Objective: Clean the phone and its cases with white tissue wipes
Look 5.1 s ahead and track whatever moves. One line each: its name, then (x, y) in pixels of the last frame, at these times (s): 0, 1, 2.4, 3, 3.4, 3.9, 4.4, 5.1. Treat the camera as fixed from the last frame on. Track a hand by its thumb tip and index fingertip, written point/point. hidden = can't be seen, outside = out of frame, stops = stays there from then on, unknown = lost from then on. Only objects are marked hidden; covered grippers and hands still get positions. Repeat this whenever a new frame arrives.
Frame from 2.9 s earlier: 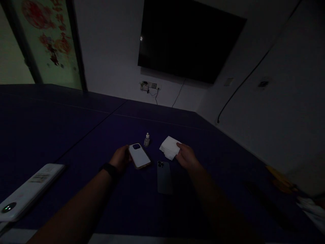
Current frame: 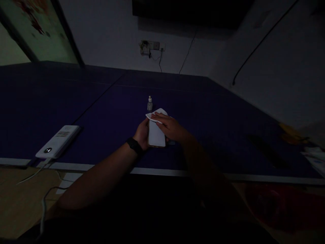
white phone case with gold trim: (157, 132) (158, 146) hidden (153, 150) (154, 148) (152, 131) (152, 135) (151, 133)
white tissue wipe: (157, 115) (157, 122) (154, 127) (156, 128) (156, 127) (153, 116) (154, 118) (164, 112)
left hand: (151, 115)/(165, 119) (150, 127)/(164, 127) unknown
right hand: (155, 124)/(148, 117) (156, 136)/(144, 128) (154, 140)/(142, 133) (156, 138)/(145, 133) (155, 136)/(146, 130) (153, 123)/(144, 118) (153, 127)/(144, 121) (164, 116)/(158, 104)

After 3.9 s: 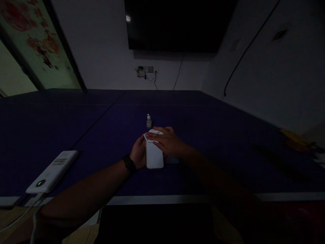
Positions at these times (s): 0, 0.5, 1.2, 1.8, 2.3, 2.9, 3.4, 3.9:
white tissue wipe: (153, 135) (155, 137) (164, 131) (152, 137) (151, 140) (154, 142) (154, 140) (154, 137)
left hand: (147, 133)/(159, 134) (145, 137)/(158, 137) (143, 135)/(156, 136) (143, 138)/(155, 138) (141, 137)/(157, 138) (140, 135)/(156, 135) (140, 135)/(156, 135) (138, 134)/(153, 133)
right hand: (154, 141)/(145, 137) (155, 147)/(145, 141) (165, 135)/(158, 123) (153, 149)/(143, 144) (152, 152)/(142, 146) (155, 147)/(145, 143) (154, 147)/(145, 143) (154, 145)/(144, 138)

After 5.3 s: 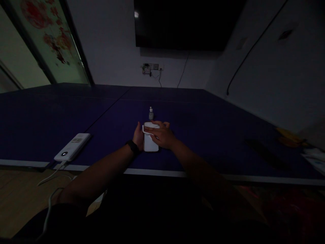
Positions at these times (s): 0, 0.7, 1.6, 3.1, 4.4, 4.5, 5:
white phone case with gold trim: (151, 138) (151, 137) (151, 139) (152, 138) (151, 143) (151, 148) (152, 162)
white tissue wipe: (150, 128) (154, 126) (151, 128) (155, 127) (155, 131) (155, 135) (153, 145)
left hand: (140, 122)/(155, 124) (140, 122)/(154, 123) (141, 123)/(156, 124) (141, 123)/(155, 123) (139, 122)/(156, 122) (138, 125)/(155, 125) (139, 143)/(156, 139)
right hand: (151, 134)/(143, 129) (152, 133)/(145, 126) (152, 133)/(144, 127) (154, 133)/(147, 126) (157, 139)/(146, 131) (158, 143)/(146, 135) (155, 151)/(144, 145)

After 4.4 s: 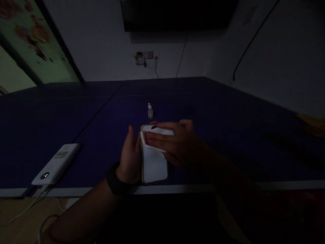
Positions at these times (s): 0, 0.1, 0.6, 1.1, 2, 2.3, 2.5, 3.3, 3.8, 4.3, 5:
white phone case with gold trim: (154, 155) (155, 163) (157, 176) (155, 174) (154, 147) (153, 147) (152, 148) (150, 146) (149, 147) (150, 145) (150, 144)
white tissue wipe: (157, 139) (159, 146) (156, 156) (154, 162) (155, 132) (157, 133) (150, 140) (150, 140) (148, 142) (164, 125) (163, 121)
left hand: (135, 127)/(157, 125) (133, 132)/(157, 129) (138, 153)/(159, 146) (137, 148)/(158, 144) (138, 127)/(154, 125) (138, 127)/(153, 126) (137, 129)/(153, 128) (133, 129)/(150, 127) stops
right hand: (161, 150)/(145, 141) (162, 156)/(146, 147) (159, 164)/(144, 157) (160, 168)/(143, 161) (156, 139)/(144, 131) (157, 141)/(145, 135) (154, 145)/(142, 139) (155, 153)/(141, 149) (153, 155)/(140, 151) (172, 129)/(163, 119) (168, 133)/(160, 124)

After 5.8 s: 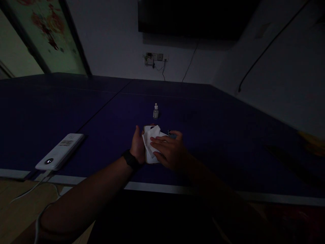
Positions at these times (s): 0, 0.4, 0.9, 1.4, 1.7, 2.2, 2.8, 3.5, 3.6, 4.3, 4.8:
white tissue wipe: (154, 140) (154, 140) (156, 145) (157, 145) (157, 143) (156, 145) (158, 147) (155, 142) (156, 141) (152, 145) (152, 142)
right hand: (153, 152)/(148, 145) (155, 150)/(150, 147) (155, 150)/(152, 149) (157, 150)/(154, 149) (158, 147)/(155, 145) (158, 149)/(154, 147) (158, 150)/(156, 148) (159, 147)/(155, 143) (160, 145)/(157, 141) (156, 149)/(155, 146) (156, 147)/(154, 144)

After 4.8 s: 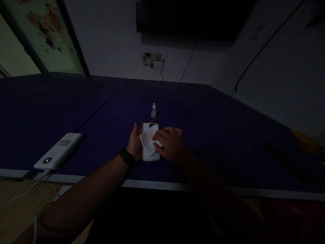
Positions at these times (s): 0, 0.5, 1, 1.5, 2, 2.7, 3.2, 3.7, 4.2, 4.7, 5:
white tissue wipe: (150, 140) (155, 142) (146, 153) (145, 157) (153, 155) (146, 155) (149, 156) (151, 154) (154, 150) (152, 148) (149, 155)
right hand: (154, 145)/(152, 142) (156, 146)/(155, 145) (151, 155)/(145, 152) (147, 163)/(145, 158) (149, 156)/(151, 158) (147, 160)/(146, 158) (149, 158)/(148, 158) (150, 154)/(149, 155) (153, 150)/(152, 152) (153, 148)/(151, 150) (150, 156)/(148, 157)

